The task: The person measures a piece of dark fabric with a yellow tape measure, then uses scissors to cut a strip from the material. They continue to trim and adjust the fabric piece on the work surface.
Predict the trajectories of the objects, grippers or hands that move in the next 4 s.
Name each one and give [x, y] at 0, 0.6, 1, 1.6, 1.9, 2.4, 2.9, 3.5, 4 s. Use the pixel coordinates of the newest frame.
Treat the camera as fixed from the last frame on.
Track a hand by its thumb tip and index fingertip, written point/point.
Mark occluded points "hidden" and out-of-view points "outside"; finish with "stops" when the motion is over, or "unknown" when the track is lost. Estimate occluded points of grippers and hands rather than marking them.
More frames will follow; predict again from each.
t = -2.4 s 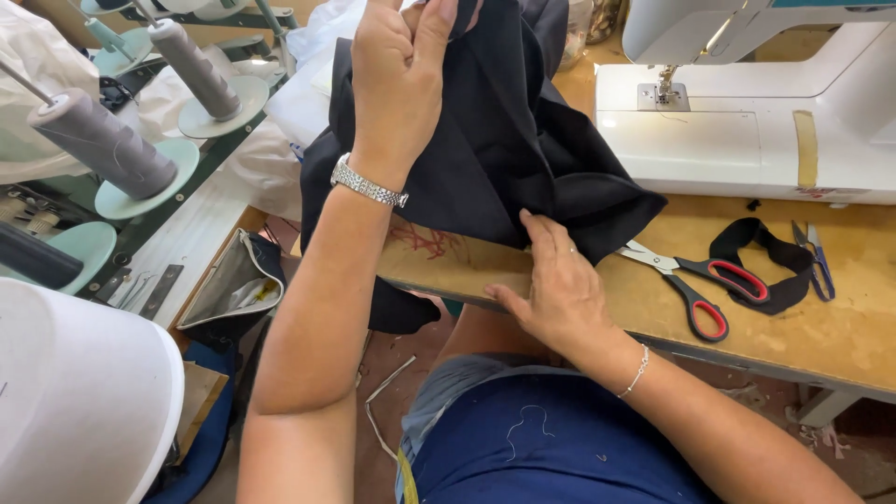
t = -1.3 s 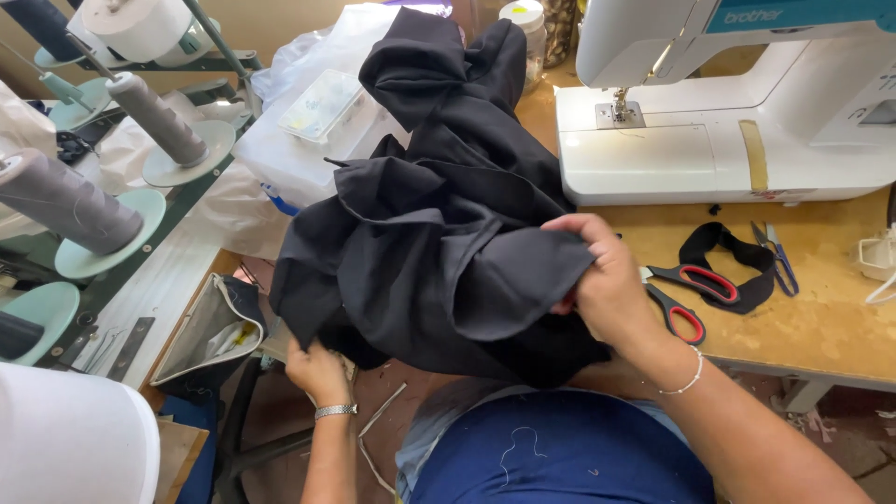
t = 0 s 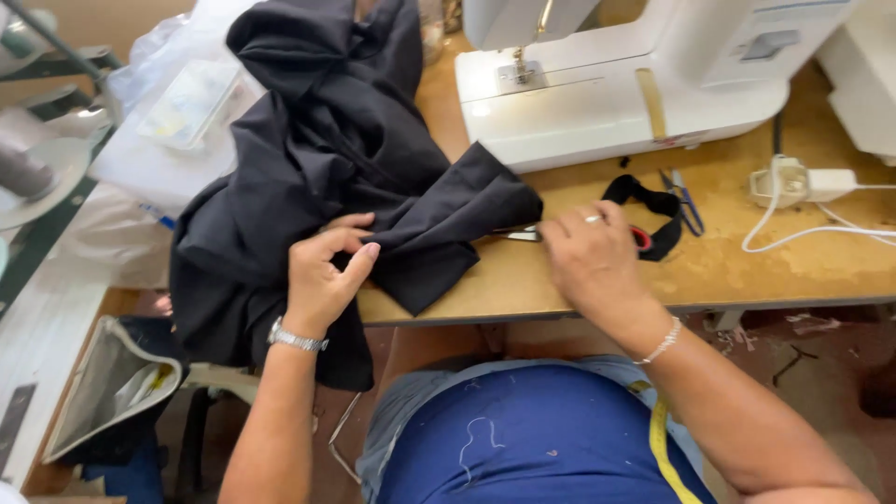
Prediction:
dark fabric trousers: [329, 175] [342, 172] [344, 213] [349, 221] [348, 212] [345, 215] [344, 213] [344, 211] [333, 212]
left hand: [376, 247]/[367, 259] [426, 252]/[435, 242] [437, 307]/[474, 261] [543, 285]/[534, 255] [533, 246]/[529, 242] [551, 252]/[488, 272] [475, 198]/[486, 204] [484, 208]/[488, 215] [496, 204]/[491, 215]
right hand: [544, 238]/[549, 232] [656, 292]/[657, 290] [607, 320]/[610, 311] [593, 281]/[605, 277] [606, 272]/[619, 235] [562, 279]/[571, 247] [562, 280]/[571, 252] [576, 254]/[571, 247] [551, 265]/[564, 251]

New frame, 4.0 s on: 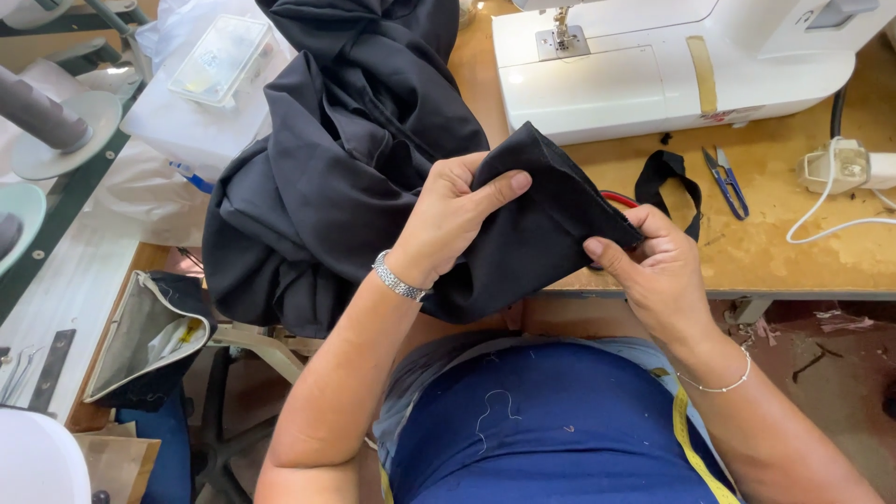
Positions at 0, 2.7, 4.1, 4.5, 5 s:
left hand: [531, 173]/[524, 185] [365, 436]/[363, 452] [543, 198]/[532, 171] [532, 178]/[525, 199] [537, 182]/[528, 207]
right hand: [582, 241]/[597, 227] [581, 233]/[585, 217] [588, 230]/[600, 211] [587, 229]/[603, 210] [596, 227]/[598, 222]

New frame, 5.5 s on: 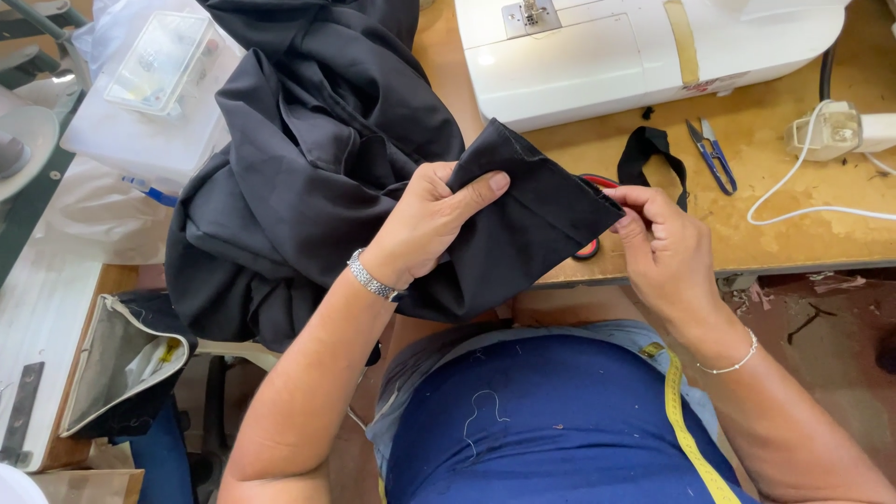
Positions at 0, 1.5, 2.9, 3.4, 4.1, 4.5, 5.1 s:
large scissors with black and red handles: [591, 189] [591, 189] [591, 189] [591, 189] [580, 154] [580, 162] [638, 215]
left hand: [507, 176]/[501, 203] [497, 174]/[492, 136] [532, 182]/[519, 169] [527, 151]/[528, 158] [517, 145]/[516, 161] [513, 141]/[510, 158] [507, 144]/[517, 150]
right hand: [626, 201]/[609, 193] [583, 245]/[590, 202] [598, 220]/[614, 192] [599, 207]/[599, 181] [597, 180]/[589, 162] [604, 190]/[592, 154] [676, 260]/[675, 198]

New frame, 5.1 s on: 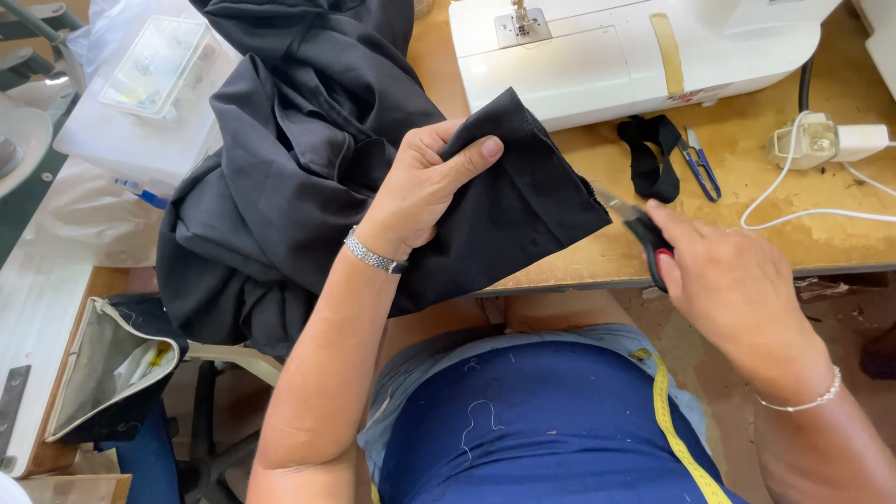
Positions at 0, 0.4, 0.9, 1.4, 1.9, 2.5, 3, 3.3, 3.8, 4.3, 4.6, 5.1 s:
large scissors with black and red handles: [627, 214] [666, 178] [671, 154] [676, 148] [691, 270] [608, 268] [617, 277] [618, 281] [611, 277] stops
left hand: [499, 142]/[509, 148] [512, 145]/[520, 155] [509, 131]/[512, 142] [501, 117]/[518, 116] [502, 111]/[512, 144] [499, 116]/[525, 137] [505, 118]/[525, 145] [513, 121]/[525, 150] [510, 123]/[534, 149] [516, 126]/[533, 159] [518, 128]/[537, 157] [522, 130]/[536, 165]
right hand: [665, 258]/[663, 198] [589, 242]/[619, 179] [588, 202]/[618, 176] [595, 199]/[624, 169] [669, 347]/[667, 262] [593, 334]/[614, 262] [603, 333]/[629, 287] [602, 337]/[625, 292] [596, 335]/[624, 290] [589, 338]/[620, 287] [594, 331]/[630, 296] [591, 331]/[623, 293]

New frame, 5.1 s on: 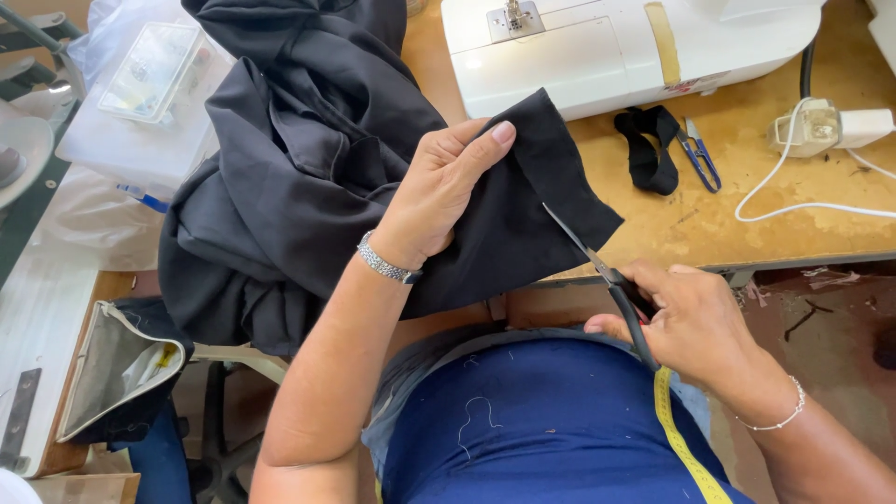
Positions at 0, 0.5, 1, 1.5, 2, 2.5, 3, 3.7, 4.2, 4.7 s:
large scissors with black and red handles: [605, 272] [601, 270] [594, 267] [591, 266] [590, 259] [593, 256] [589, 245] [587, 239] [581, 228] [590, 208]
black fabric strip loop: hidden hidden hidden hidden hidden hidden hidden [599, 180] [583, 170] [571, 187]
left hand: [511, 129]/[526, 163] [519, 135]/[522, 174] [525, 145]/[533, 182] [540, 151]/[555, 180] [545, 153]/[563, 177] [542, 163]/[557, 170] [537, 168]/[539, 189] [557, 184]/[548, 209] [551, 183]/[536, 212] [537, 190]/[521, 210]
right hand: [590, 328]/[622, 290] [585, 327]/[616, 286] [578, 321]/[605, 286] [569, 323]/[599, 284] [564, 317]/[595, 277] [572, 310]/[600, 281] [568, 309]/[592, 272] [559, 309]/[582, 260] [554, 287]/[575, 250] [555, 263]/[580, 230]

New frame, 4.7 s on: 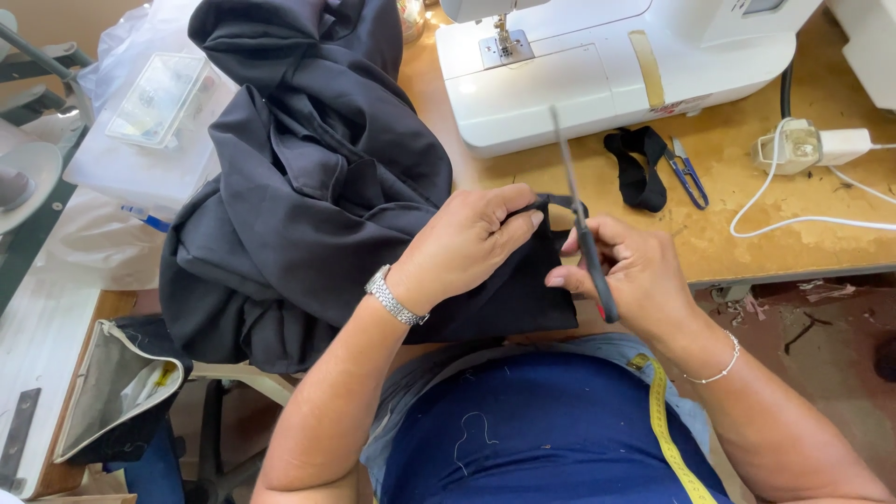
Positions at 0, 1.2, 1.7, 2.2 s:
dark fabric trousers: [322, 203] [314, 187] stops
black fabric strip loop: [637, 168] [632, 168] [619, 207] [622, 224]
black fabric strip loop: [560, 204] hidden [567, 247] [582, 247]
left hand: [528, 208]/[512, 227] [609, 227]/[604, 221] [620, 276]/[615, 295] [684, 286]/[662, 299]

